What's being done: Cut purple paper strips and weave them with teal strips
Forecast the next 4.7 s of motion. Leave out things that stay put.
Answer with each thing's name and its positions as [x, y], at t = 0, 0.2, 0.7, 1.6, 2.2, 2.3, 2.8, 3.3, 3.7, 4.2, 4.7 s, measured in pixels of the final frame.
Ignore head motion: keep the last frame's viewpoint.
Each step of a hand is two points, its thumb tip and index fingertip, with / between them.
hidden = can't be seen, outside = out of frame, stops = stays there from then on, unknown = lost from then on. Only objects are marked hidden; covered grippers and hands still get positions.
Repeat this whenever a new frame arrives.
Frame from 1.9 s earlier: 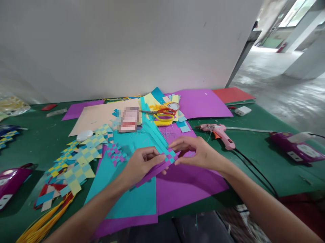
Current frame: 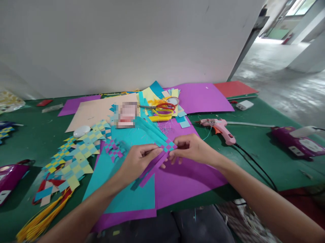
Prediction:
purple and teal woven paper piece with long loose strips: [165, 148] [165, 148] [175, 148] [166, 149] [167, 152] [167, 152] [166, 151] [167, 149] [170, 156] [170, 156] [165, 152]
left hand: [163, 149]/[161, 162] [164, 150]/[161, 163] [137, 127]/[146, 127] [163, 151]/[163, 139] [162, 152]/[163, 144] [162, 152]/[163, 144] [162, 151]/[164, 142] [162, 150]/[165, 141] [165, 158]/[167, 149] [167, 161]/[169, 148] [164, 154]/[163, 143]
right hand: [168, 156]/[180, 156] [168, 154]/[180, 156] [178, 150]/[185, 150] [172, 152]/[160, 135] [173, 158]/[158, 138] [173, 157]/[159, 137] [173, 153]/[161, 135] [172, 153]/[161, 131] [173, 163]/[160, 135] [172, 164]/[159, 137] [174, 157]/[160, 139]

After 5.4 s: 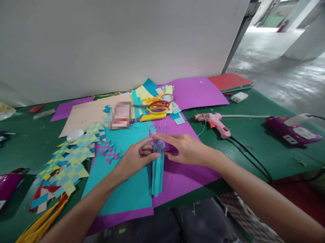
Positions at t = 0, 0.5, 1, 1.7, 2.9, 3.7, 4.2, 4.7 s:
purple and teal woven paper piece with long loose strips: [159, 148] [160, 152] [159, 152] [166, 153] [167, 155] stops
left hand: [160, 153]/[158, 140] [162, 157]/[163, 141] [160, 153]/[162, 144] [158, 152]/[162, 147] [168, 166]/[168, 155] [166, 163]/[166, 159] [163, 164]/[165, 160] [162, 164]/[166, 161]
right hand: [168, 152]/[154, 134] [165, 150]/[155, 136] [164, 150]/[153, 136] [170, 152]/[158, 139] [183, 167]/[177, 164] [171, 160]/[169, 156] [172, 159]/[168, 157] [171, 159]/[170, 161]

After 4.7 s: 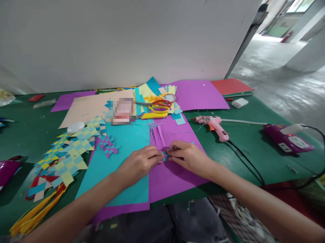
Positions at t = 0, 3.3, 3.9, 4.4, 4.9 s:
left hand: [161, 162]/[165, 159] [170, 199]/[172, 191] [161, 147]/[162, 146] [161, 146]/[162, 145] [165, 157]/[167, 153]
right hand: [169, 158]/[168, 159] [222, 135]/[214, 133] [200, 134]/[195, 135] [200, 133]/[195, 134] [223, 198]/[215, 196]

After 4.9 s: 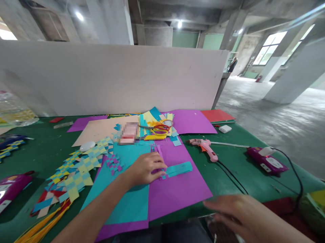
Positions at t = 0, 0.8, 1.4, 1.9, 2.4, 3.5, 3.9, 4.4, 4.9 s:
pink hot glue gun: [205, 146] [205, 146] [205, 146] [205, 146] [205, 145] [184, 155] stops
left hand: [165, 173]/[166, 170] [167, 178]/[164, 175] stops
right hand: [216, 212]/[210, 213] [174, 172]/[172, 169] [172, 165]/[170, 166] [203, 149]/[208, 152] [203, 151]/[212, 153] [191, 163]/[192, 158] stops

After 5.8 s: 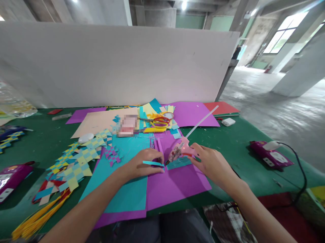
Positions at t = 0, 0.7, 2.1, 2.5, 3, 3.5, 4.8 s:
pink hot glue gun: [183, 147] [189, 146] [211, 146] stops
left hand: [167, 172]/[164, 167] [167, 172]/[163, 166] [166, 173]/[163, 167] [166, 173]/[164, 168] [166, 172]/[165, 168] [165, 172]/[166, 168] [163, 171]/[170, 160]
right hand: [192, 157]/[191, 152] [192, 155]/[196, 149] [174, 159]/[173, 157] [181, 160]/[179, 163] [182, 161]/[179, 163] [180, 165]/[177, 167] unknown

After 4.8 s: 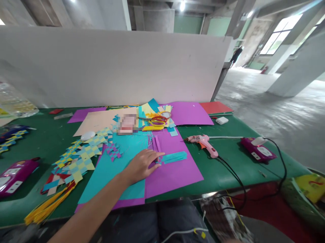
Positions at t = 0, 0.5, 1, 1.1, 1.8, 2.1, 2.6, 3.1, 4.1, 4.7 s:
left hand: [161, 165]/[166, 154] [160, 164]/[166, 154] [161, 165]/[164, 160] [161, 165]/[163, 163] stops

